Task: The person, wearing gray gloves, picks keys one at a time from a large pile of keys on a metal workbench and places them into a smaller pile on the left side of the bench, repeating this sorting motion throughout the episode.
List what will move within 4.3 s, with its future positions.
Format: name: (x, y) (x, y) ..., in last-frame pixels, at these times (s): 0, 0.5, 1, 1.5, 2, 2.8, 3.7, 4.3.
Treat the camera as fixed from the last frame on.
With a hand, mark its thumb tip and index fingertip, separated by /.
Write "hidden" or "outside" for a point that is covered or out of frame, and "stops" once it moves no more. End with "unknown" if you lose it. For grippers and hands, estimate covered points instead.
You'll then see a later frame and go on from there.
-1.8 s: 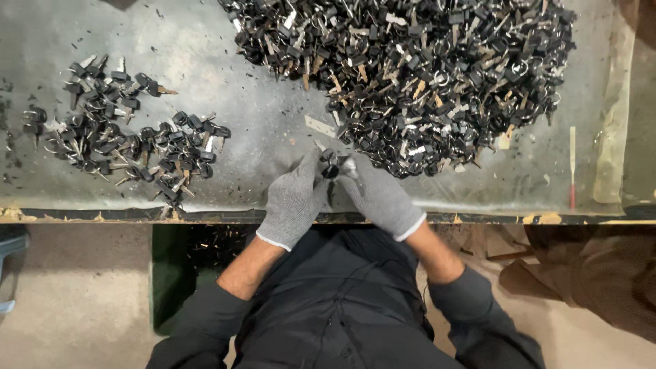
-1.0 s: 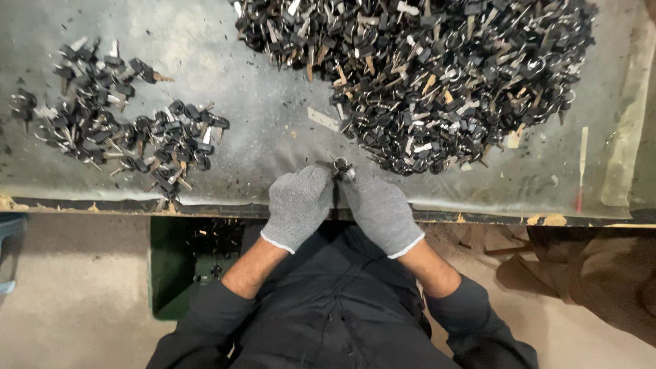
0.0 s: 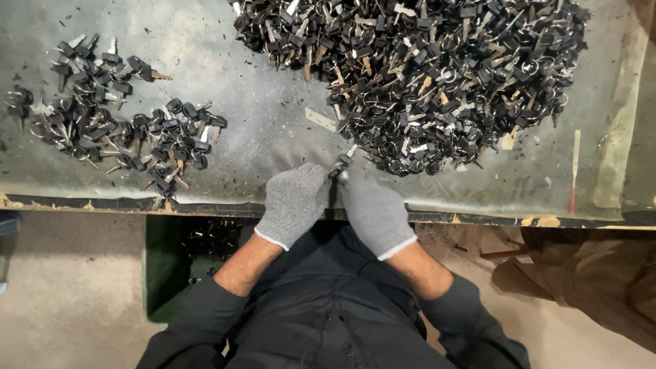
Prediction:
bunch of black-headed keys on a ring: (341, 164) (335, 166) (336, 156) (338, 153) (330, 151) (334, 147) (333, 145) (333, 153)
small metal hand tool: (343, 177) (333, 195) (341, 169) (338, 163) (340, 159) (340, 161) (344, 158) (345, 166)
left hand: (325, 182)/(321, 182) (333, 165)/(352, 144) (323, 171)/(322, 160) (321, 169)/(327, 158) (320, 166)/(324, 156) (323, 167)/(326, 160) (321, 168)/(324, 144) (319, 176)/(322, 166)
right hand: (342, 188)/(356, 178) (334, 209)/(343, 195) (337, 185)/(346, 171) (346, 168)/(359, 163) (341, 168)/(351, 151) (343, 171)/(353, 156) (344, 171)/(354, 147) (346, 179)/(352, 151)

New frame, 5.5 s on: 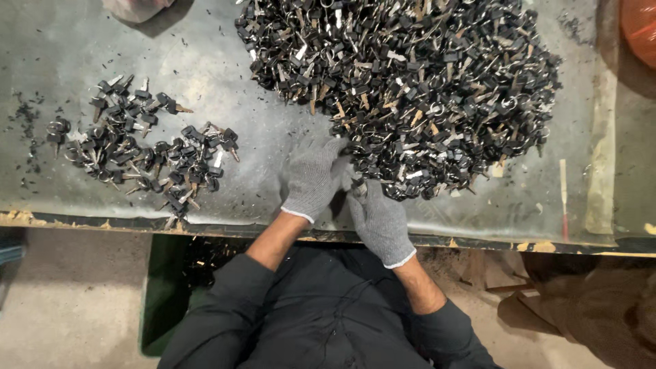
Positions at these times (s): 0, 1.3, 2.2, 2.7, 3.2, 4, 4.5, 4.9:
bunch of black-headed keys on a ring: (345, 150) (335, 194) (338, 193) (339, 181) (334, 180) (336, 177) (343, 185) (344, 185)
small metal hand tool: (359, 189) (355, 191) (350, 197) (358, 189) (348, 196) stops
left hand: (344, 159)/(343, 143) (331, 208)/(334, 197) (328, 195)/(330, 188) (334, 200)/(331, 190) (329, 200)/(328, 190) (334, 195)/(334, 191) (331, 200)/(332, 194) (332, 200)/(333, 193)
right hand: (351, 201)/(365, 189) (340, 212)/(347, 183) (349, 206)/(359, 196) (354, 204)/(366, 197) (344, 207)/(352, 191) (354, 199)/(360, 192) (348, 203)/(357, 196) (348, 204)/(358, 190)

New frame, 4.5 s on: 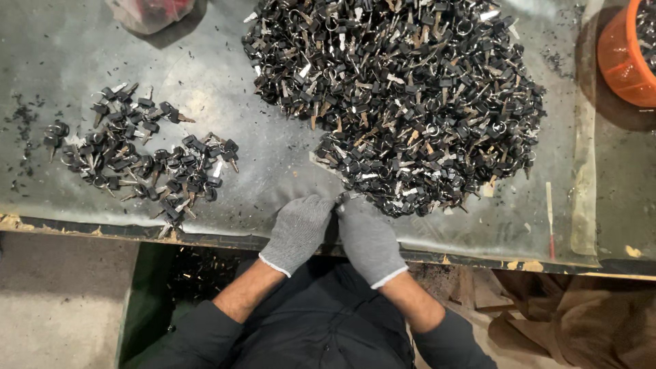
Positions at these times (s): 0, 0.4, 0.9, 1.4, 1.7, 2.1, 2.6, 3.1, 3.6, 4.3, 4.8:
bunch of black-headed keys on a ring: (339, 200) (340, 199) (337, 200) (337, 200) (338, 200) (334, 209) (337, 199) (341, 203) (334, 210) (331, 207) (327, 219)
small metal hand tool: (341, 208) (343, 208) (340, 208) (339, 206) (341, 207) (342, 206) (343, 203) (332, 218) (343, 219) (332, 215) (325, 240)
left hand: (326, 214)/(328, 207) (327, 214)/(329, 206) (324, 213)/(328, 206) (327, 213)/(327, 207) (324, 215)/(331, 198) (318, 217)/(334, 198) (323, 215)/(324, 209) (323, 224)/(320, 223) (320, 220)/(312, 222) (317, 222)/(315, 217) (330, 214)/(340, 201)
right hand: (343, 218)/(352, 211) (343, 218)/(353, 205) (337, 215)/(348, 210) (342, 217)/(351, 207) (342, 215)/(352, 207) (343, 219)/(349, 216) (338, 214)/(345, 206) (335, 226)/(345, 220) (347, 229)/(354, 213) (336, 222)/(353, 208) (324, 245)/(336, 226)

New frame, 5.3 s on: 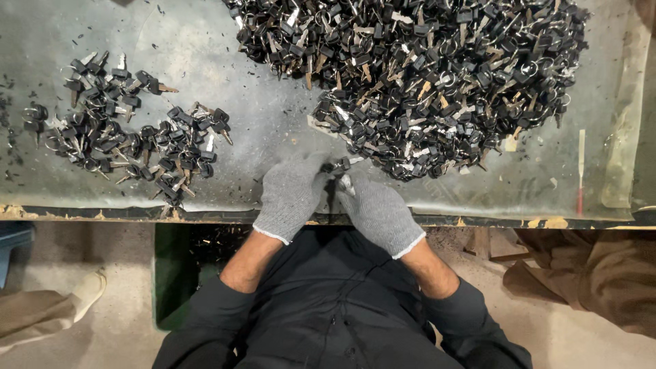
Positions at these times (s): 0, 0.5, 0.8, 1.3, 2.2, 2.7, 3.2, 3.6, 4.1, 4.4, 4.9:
bunch of black-headed keys on a ring: (339, 166) (339, 165) (339, 163) (338, 157) (334, 159) (335, 162) (331, 163) (335, 174) (337, 172) (324, 162) (225, 109)
small metal hand tool: (346, 183) (341, 174) (341, 172) (339, 166) (340, 171) (343, 169) (349, 161) (340, 187) (343, 178) (343, 178) (353, 180)
left hand: (323, 177)/(326, 158) (321, 179)/(327, 167) (323, 177)/(327, 167) (325, 169)/(327, 160) (324, 181)/(327, 168) (319, 183)/(326, 166) (321, 182)/(314, 153) (320, 187)/(319, 185) (324, 188)/(321, 189) (312, 174)/(310, 178) (336, 159)/(333, 154)
right hand: (343, 196)/(351, 183) (348, 185)/(359, 173) (342, 178)/(353, 176) (351, 174)/(357, 167) (345, 179)/(357, 170) (343, 182)/(356, 174) (335, 175)/(344, 166) (351, 193)/(354, 171) (343, 189)/(355, 172) (343, 188)/(351, 168) (347, 190)/(359, 172)

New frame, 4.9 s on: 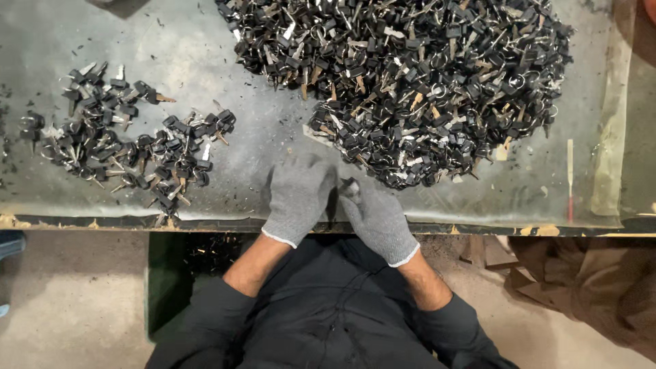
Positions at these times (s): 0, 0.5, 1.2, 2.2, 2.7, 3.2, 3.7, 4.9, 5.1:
bunch of black-headed keys on a ring: hidden (324, 159) (344, 182) (327, 174) (334, 170) (325, 170) (335, 183) (335, 173) (335, 173)
small metal hand tool: (350, 189) (350, 185) (333, 234) (342, 184) (341, 182) (331, 188) (345, 191) (341, 185) (340, 182)
left hand: (332, 168)/(329, 163) (316, 173)/(314, 166) (338, 188)/(344, 170) (317, 188)/(322, 170) (319, 191)/(324, 176) (315, 196)/(327, 176) (323, 195)/(316, 190) (321, 194)/(317, 200) (326, 196)/(320, 199)
right hand: (343, 199)/(355, 181) (342, 195)/(354, 172) (334, 235)/(344, 223) (346, 192)/(347, 177) (337, 193)/(348, 183) (343, 203)/(345, 180) (345, 207)/(350, 183) (338, 193)/(345, 178) (340, 196)/(351, 176)

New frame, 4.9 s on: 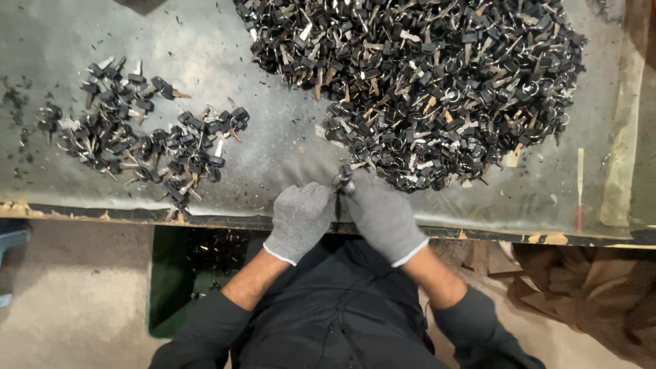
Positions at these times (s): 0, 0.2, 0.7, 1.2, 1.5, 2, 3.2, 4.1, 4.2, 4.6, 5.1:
bunch of black-headed keys on a ring: (344, 174) (344, 175) (353, 185) (345, 178) (339, 178) (346, 178) (342, 176) (340, 169) (339, 168) (343, 185) (342, 179)
small metal hand tool: (350, 187) (348, 184) (344, 207) (354, 187) (348, 193) (342, 187) (346, 187) (342, 194) (339, 191) (352, 195) (349, 188)
left hand: (330, 196)/(326, 201) (335, 197)/(328, 200) (349, 179)/(365, 159) (336, 187)/(329, 155) (331, 188)/(328, 176) (332, 193)/(329, 185) (327, 197)/(334, 186) (326, 195)/(336, 176) (326, 195)/(337, 175) (328, 196)/(324, 191) (331, 196)/(329, 196)
right hand: (346, 194)/(353, 180) (348, 198)/(360, 178) (349, 217)/(359, 208) (350, 200)/(359, 184) (344, 208)/(354, 184) (351, 201)/(353, 190) (351, 194)/(359, 186) (349, 201)/(356, 185) (344, 198)/(351, 173) (350, 206)/(360, 190) (348, 195)/(358, 188)

